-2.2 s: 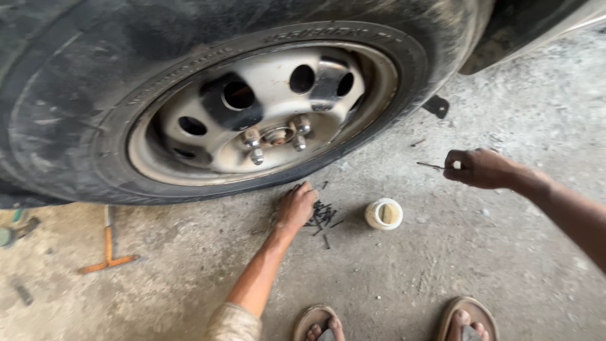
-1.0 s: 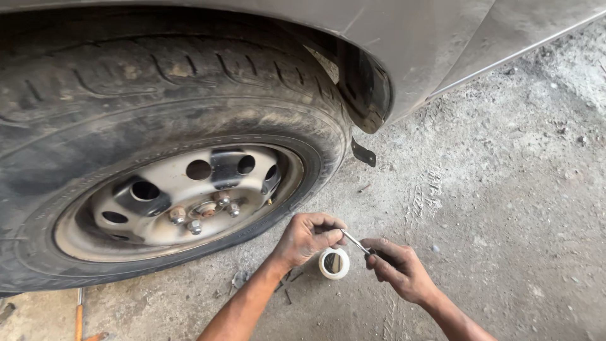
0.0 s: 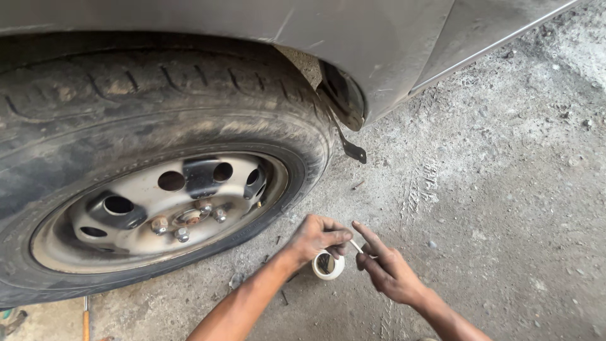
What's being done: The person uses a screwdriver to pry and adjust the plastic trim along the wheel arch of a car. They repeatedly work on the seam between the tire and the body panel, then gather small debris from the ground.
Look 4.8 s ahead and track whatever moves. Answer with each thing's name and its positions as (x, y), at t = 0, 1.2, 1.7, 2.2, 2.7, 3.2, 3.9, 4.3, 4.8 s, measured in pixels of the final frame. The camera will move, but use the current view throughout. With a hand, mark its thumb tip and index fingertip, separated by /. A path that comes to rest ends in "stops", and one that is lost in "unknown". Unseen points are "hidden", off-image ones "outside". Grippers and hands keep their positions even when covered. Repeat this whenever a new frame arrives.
black-handled screwdriver: (371, 261) (436, 285) (445, 285) (380, 241) (397, 228) (354, 238) (360, 228) (363, 226) (368, 188)
small dark screw: (347, 239) (431, 233) (434, 223) (375, 180) hidden hidden hidden hidden hidden
black plastic wheel-arch liner flap: (354, 151) (361, 153) (370, 149) (367, 149) (359, 149) (355, 156) (350, 153) stops
left hand: (348, 235)/(347, 239) (356, 152)/(362, 154) (360, 150)/(368, 137) (368, 153)/(371, 143) (366, 166)/(368, 151) (355, 169)/(366, 158) (349, 158)/(359, 151) (349, 154)/(356, 148) (350, 153)/(363, 155)
right hand: (362, 256)/(356, 219) (437, 264)/(437, 234) (443, 265)/(439, 229) (378, 213)/(377, 182) (383, 202)/(372, 171) (367, 201)/(376, 179) (374, 200)/(379, 179) (378, 198)/(387, 180) (376, 160)/(373, 161)

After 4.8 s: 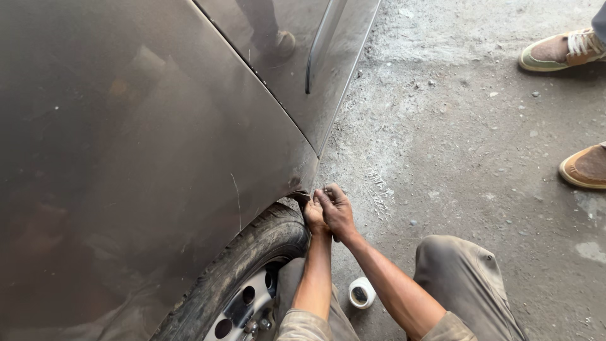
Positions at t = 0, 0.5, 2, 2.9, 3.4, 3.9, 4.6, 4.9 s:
black-handled screwdriver: (329, 214) (323, 200) (329, 227) (325, 228) (325, 223) (319, 223) stops
small dark screw: hidden (303, 192) hidden (316, 188) (319, 181) (319, 178) (313, 184) (314, 184)
left hand: (302, 192)/(312, 185) (308, 193)/(316, 186) (312, 193)/(313, 181) (319, 198)/(324, 180) (321, 213)/(327, 213) (303, 231)/(318, 229) (303, 232)/(313, 229) (298, 238)/(313, 230)

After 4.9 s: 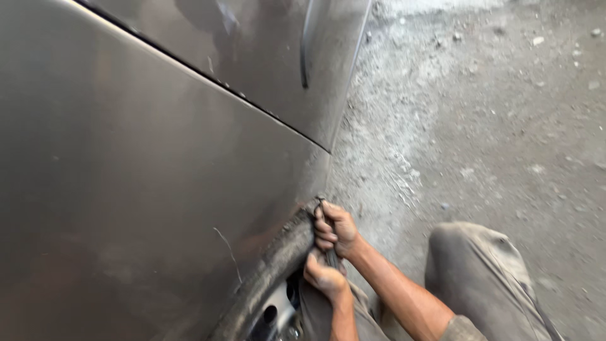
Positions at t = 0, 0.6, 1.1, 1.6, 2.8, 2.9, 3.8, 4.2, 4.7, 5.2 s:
left hand: (309, 255)/(325, 243) (306, 255)/(323, 243) (304, 251)/(320, 239) (298, 265)/(318, 244) (307, 257)/(320, 238) (306, 262)/(319, 239) (299, 266)/(315, 241) stops
right hand: (325, 200)/(319, 215) (325, 200)/(320, 215) (324, 201)/(319, 221) (327, 202)/(324, 221) (330, 205)/(329, 233) (326, 209)/(321, 230) (323, 222)/(318, 241) (322, 219)/(315, 236) (328, 226)/(322, 234) (326, 217)/(330, 243)

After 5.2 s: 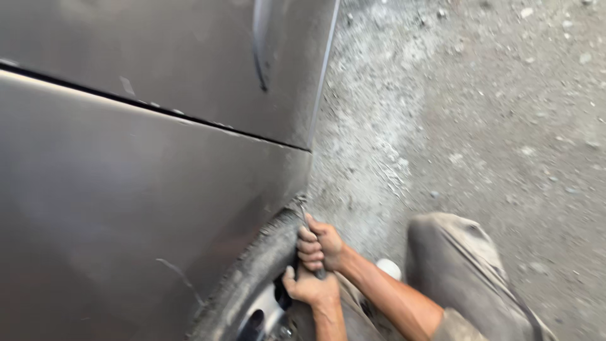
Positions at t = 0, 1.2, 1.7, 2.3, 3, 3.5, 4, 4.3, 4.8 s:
black-handled screwdriver: (313, 243) (308, 243) (304, 235) (306, 239) (311, 229) (342, 217) (318, 233) (313, 242) (316, 240)
left hand: (287, 266)/(304, 233) (288, 268)/(303, 238) (287, 263)/(298, 231) (290, 257)/(306, 233) (301, 218)/(315, 225) (359, 197)/(353, 188) (315, 214)/(312, 198) (303, 207)/(307, 211) (303, 213)/(309, 214)
right hand: (310, 212)/(315, 239) (306, 214)/(304, 239) (305, 212)/(301, 231) (305, 213)/(300, 235) (331, 256)/(329, 238) (375, 228)/(357, 219) (332, 246)/(332, 232) (319, 260)/(323, 245) (319, 255)/(324, 241)

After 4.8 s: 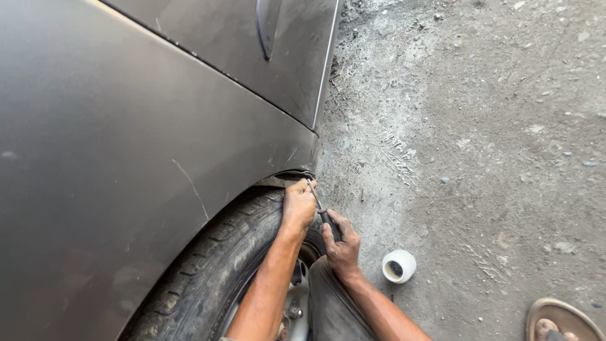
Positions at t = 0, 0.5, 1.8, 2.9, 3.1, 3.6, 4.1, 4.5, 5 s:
black-handled screwdriver: (323, 213) (321, 210) (321, 214) (312, 216) (318, 208) (320, 206) (321, 203) stops
left hand: (310, 190)/(315, 191) (312, 186)/(318, 182) (312, 178)/(315, 184) (309, 179)/(312, 187) (310, 178)/(314, 186) (310, 175)/(316, 183) stops
right hand: (325, 224)/(329, 210) (322, 224)/(324, 211) (332, 218)/(329, 215) (362, 238)/(354, 219) (387, 294)/(380, 274) (367, 259)/(360, 240) (319, 210)/(322, 205) (320, 208)/(323, 207) (324, 207)/(324, 206)

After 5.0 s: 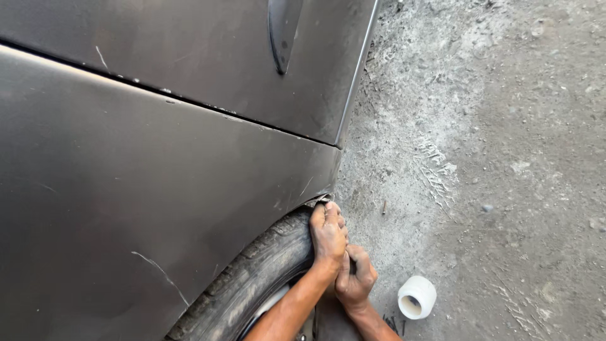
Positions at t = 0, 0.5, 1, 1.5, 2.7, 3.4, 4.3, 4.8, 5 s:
black-handled screwdriver: (343, 242) (343, 252) (345, 244) (343, 246) (340, 239) (340, 248) (335, 261) (333, 272) (336, 266)
left hand: (330, 203)/(337, 215) (328, 203)/(335, 212) (329, 203)/(337, 215) (330, 204)/(337, 218) (329, 203)/(335, 214) (329, 205)/(338, 215) (328, 220)/(336, 227) (321, 221)/(332, 229) (323, 215)/(335, 224)
right hand: (346, 252)/(346, 251) (338, 249)/(337, 248) (348, 250)/(349, 248) (344, 253)/(348, 249) (339, 241)/(333, 243) (362, 250)/(351, 243) (410, 323)/(389, 296) (337, 315)/(345, 287) (335, 283)/(341, 273)

